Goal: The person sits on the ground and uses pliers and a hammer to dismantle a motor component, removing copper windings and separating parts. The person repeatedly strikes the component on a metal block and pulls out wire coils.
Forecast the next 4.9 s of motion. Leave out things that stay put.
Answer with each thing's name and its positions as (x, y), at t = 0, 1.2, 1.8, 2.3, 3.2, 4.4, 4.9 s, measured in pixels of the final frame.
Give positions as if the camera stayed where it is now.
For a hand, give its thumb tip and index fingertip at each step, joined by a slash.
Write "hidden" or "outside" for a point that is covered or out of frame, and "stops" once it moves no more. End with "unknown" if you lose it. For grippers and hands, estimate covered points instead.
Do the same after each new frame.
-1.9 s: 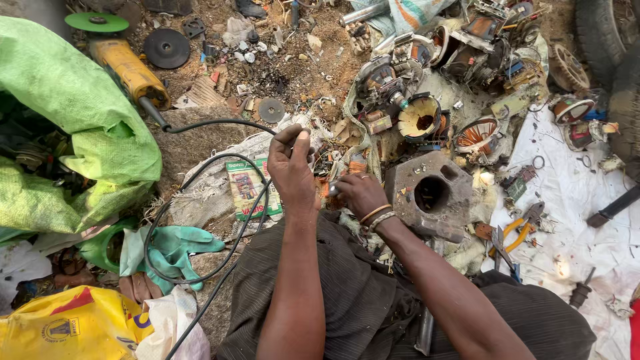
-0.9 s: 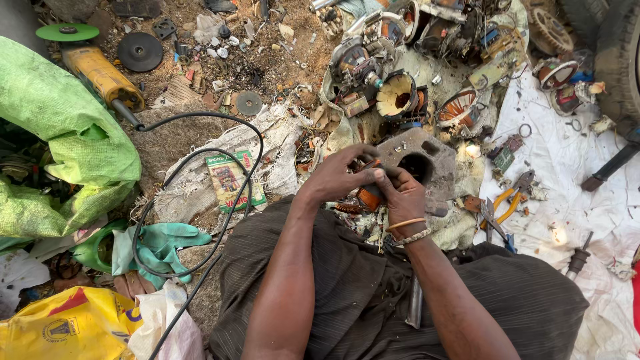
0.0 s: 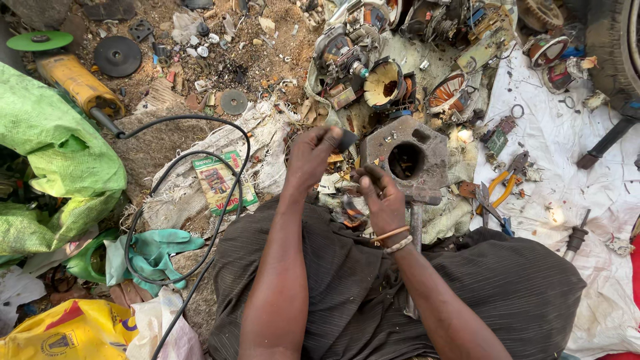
metal-handled hammer: (415, 236) (415, 236) (415, 236) (415, 236) (417, 220) (415, 224) (423, 270)
copper-wound coil component: (360, 176) (385, 166) (384, 168) (380, 175) (380, 174) (380, 175) (395, 177)
left hand: (336, 132)/(337, 133) (381, 174)/(373, 184) (368, 177)/(361, 179) (365, 185)/(357, 191) (365, 187)/(358, 191) (366, 179)/(364, 179) (382, 180)/(382, 177)
right hand: (361, 181)/(364, 171) (403, 167)/(403, 161) (396, 176)/(405, 161) (413, 230)/(439, 215) (410, 229)/(430, 196) (405, 228)/(418, 200) (405, 229)/(428, 204)

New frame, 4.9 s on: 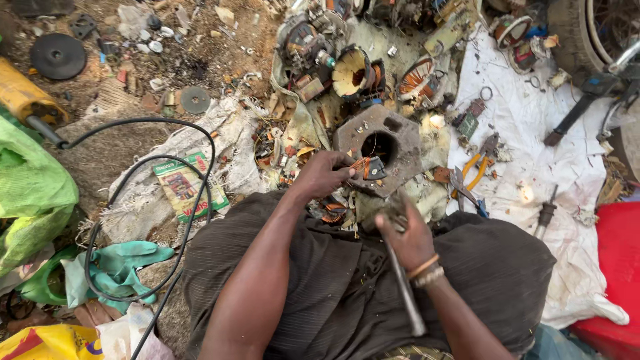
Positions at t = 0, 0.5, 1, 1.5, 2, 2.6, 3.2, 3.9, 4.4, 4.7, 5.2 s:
metal-handled hammer: (398, 260) (384, 261) (384, 261) (384, 261) (384, 261) (384, 261) (384, 261) (384, 261) (391, 256) (402, 239) (395, 208)
copper-wound coil component: (367, 168) (353, 170) (364, 177) (357, 180) (362, 181) (362, 183) (352, 157) (366, 148) (338, 174) (340, 175) (342, 177)
left hand: (354, 172)/(354, 168) (355, 150)/(354, 151) (363, 173)/(358, 172) (361, 167)/(362, 169) (362, 191)/(368, 170) (362, 184)/(369, 169) (352, 161)/(350, 144) (364, 146)/(365, 131) (337, 158)/(328, 152) (343, 163)/(335, 160) (342, 163)/(337, 162)
right hand: (379, 219)/(401, 192) (377, 185)/(380, 173) (387, 163)/(386, 161) (360, 185)/(364, 171) (384, 178)/(377, 175) (376, 179)/(366, 176) (418, 162)/(394, 158) (381, 183)/(388, 171) (385, 247)/(399, 213) (394, 224)/(401, 206) (380, 218)/(402, 182)

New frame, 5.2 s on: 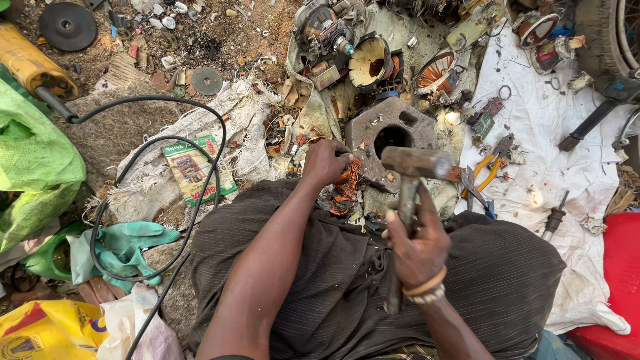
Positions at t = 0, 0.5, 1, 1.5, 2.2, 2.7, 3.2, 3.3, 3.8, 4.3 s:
metal-handled hammer: (407, 208) (402, 204) (389, 202) (380, 203) (387, 200) (387, 204) (390, 212) (392, 198) (393, 194) (387, 205)
right hand: (390, 217)/(415, 182) (391, 210)/(411, 177) (379, 206)/(396, 177) (367, 199)/(379, 175) (379, 202)/(391, 176) (375, 199)/(386, 174) (375, 192)/(385, 172) (383, 192)/(395, 167) (388, 193)/(397, 169) (377, 193)/(386, 168)

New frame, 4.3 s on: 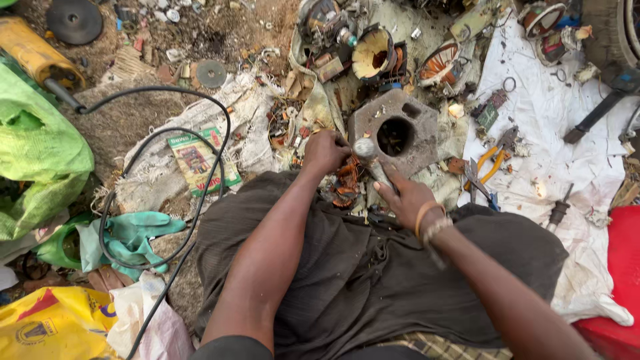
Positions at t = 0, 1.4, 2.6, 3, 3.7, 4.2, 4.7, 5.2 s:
metal-handled hammer: (388, 190) (399, 248) stops
copper-wound coil component: (348, 168) (380, 178) (381, 179) (382, 177) (387, 174) (374, 167) (394, 187) (397, 185)
left hand: (347, 151)/(346, 150) (382, 161)/(378, 162) (382, 164)/(377, 165) (382, 162)/(377, 163) (391, 150)/(391, 152) (329, 100)/(327, 94) (308, 111)/(296, 133) (395, 181)/(381, 169)
right hand: (379, 181)/(388, 157) (404, 178)/(393, 172) (402, 179)/(392, 173) (400, 179)/(394, 172) (361, 203)/(372, 172) (382, 200)/(391, 177) (396, 210)/(407, 190) (395, 203)/(410, 185)

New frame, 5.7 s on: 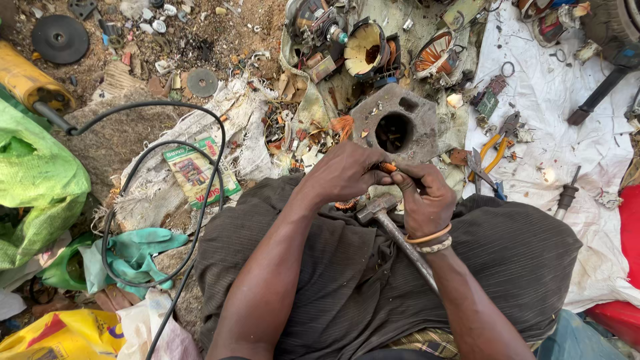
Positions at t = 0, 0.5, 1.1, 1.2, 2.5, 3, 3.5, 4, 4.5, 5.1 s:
metal-handled hammer: (400, 238) (400, 238) (403, 241) (406, 245) (418, 181) (415, 186) (387, 242) stops
copper-wound coil component: (388, 168) (382, 166) (353, 148) (352, 153) (357, 150) (355, 148) (359, 151) (375, 152) (375, 149) (365, 130)
left hand: (388, 181)/(388, 169) (376, 183)/(372, 154) (343, 151)/(340, 149) (344, 150)/(343, 149) (348, 145)/(338, 142) (349, 146)/(342, 143) (358, 157)/(351, 143) (374, 161)/(372, 152) (382, 144)/(381, 141) (360, 112)/(367, 115)
right hand: (396, 176)/(401, 169) (403, 172)/(402, 167) (388, 234)/(389, 232) (391, 233)/(390, 228) (411, 184)/(416, 170) (409, 192)/(411, 176) (387, 230)/(395, 205) (591, 166)/(617, 145) (384, 173)/(387, 169) (422, 177)/(421, 170)

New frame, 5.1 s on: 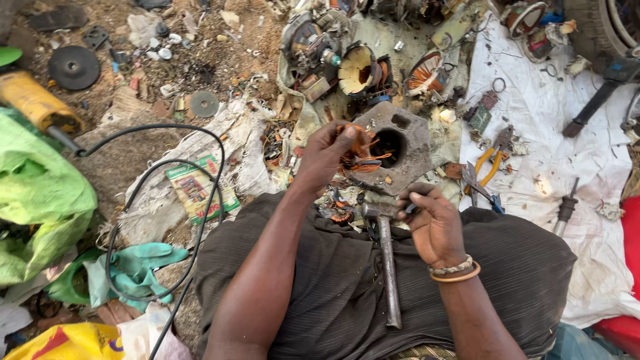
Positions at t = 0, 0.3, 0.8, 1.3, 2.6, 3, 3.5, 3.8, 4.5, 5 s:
copper-wound coil component: (360, 150) (369, 170) (370, 168) (367, 169) (373, 176) (384, 170) (380, 166) (382, 168) stops
left hand: (355, 133)/(361, 136) (374, 158)/(375, 159) (372, 155)/(374, 156) (369, 150)/(370, 154) (374, 177)/(375, 161) (373, 176)/(376, 163) (378, 170)/(378, 159) (380, 169)/(381, 162) (382, 175)/(380, 170) (378, 160)/(374, 163)
right hand: (417, 195)/(416, 188) (388, 174)/(395, 159) (379, 175)/(385, 160) (369, 181)/(377, 171) (425, 168)/(417, 163) (392, 176)/(387, 170) (400, 175)/(398, 164) (401, 179)/(398, 168) (394, 184)/(392, 175) (387, 179)/(386, 171)

